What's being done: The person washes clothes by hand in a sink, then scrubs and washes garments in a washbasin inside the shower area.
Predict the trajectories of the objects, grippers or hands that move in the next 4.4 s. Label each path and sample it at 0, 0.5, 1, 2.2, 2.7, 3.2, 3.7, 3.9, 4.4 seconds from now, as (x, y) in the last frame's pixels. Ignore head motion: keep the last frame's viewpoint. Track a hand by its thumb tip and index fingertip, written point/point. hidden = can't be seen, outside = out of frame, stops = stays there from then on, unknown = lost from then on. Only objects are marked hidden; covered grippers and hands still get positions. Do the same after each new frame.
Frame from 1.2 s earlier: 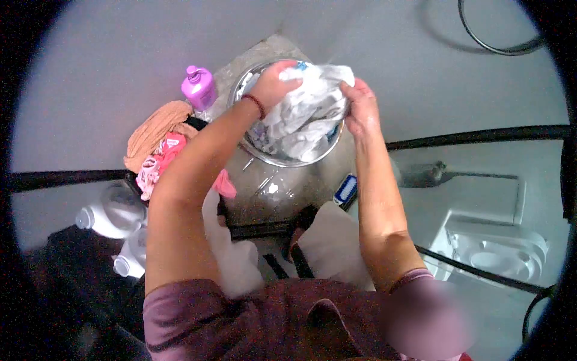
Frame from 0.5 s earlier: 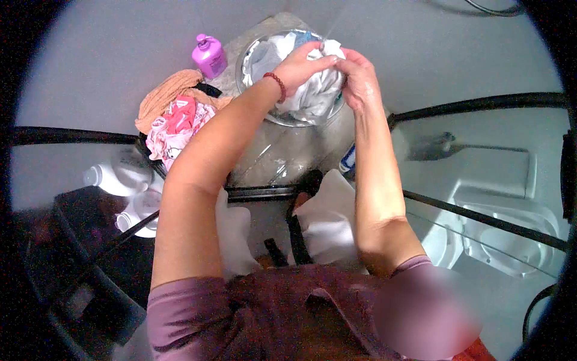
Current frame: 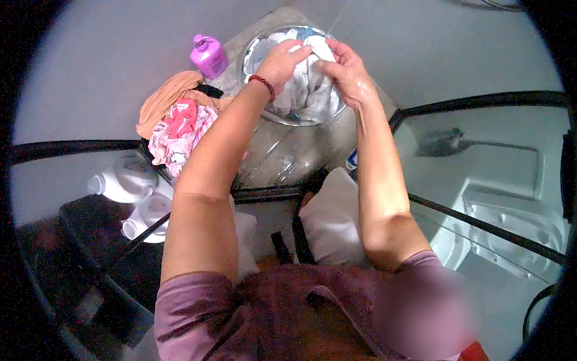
wet white garment: (311, 81) (309, 67) (298, 60) (305, 92) (306, 79) (298, 78) (300, 83) (300, 83) (320, 9)
left hand: (311, 46)/(309, 44) (326, 34)/(327, 30) (305, 31)/(302, 27) (329, 52)/(322, 61) (306, 37)/(304, 53) (296, 54)/(291, 54) (293, 85)/(292, 83) (294, 84)/(292, 84) outside/(327, 1)
right hand: (319, 59)/(319, 42) (319, 45)/(324, 34) (313, 40)/(315, 31) (322, 62)/(306, 60) (322, 63)/(314, 58) (304, 63)/(308, 60) (303, 82)/(305, 70) (304, 80)/(306, 72) (354, 15)/(350, 16)

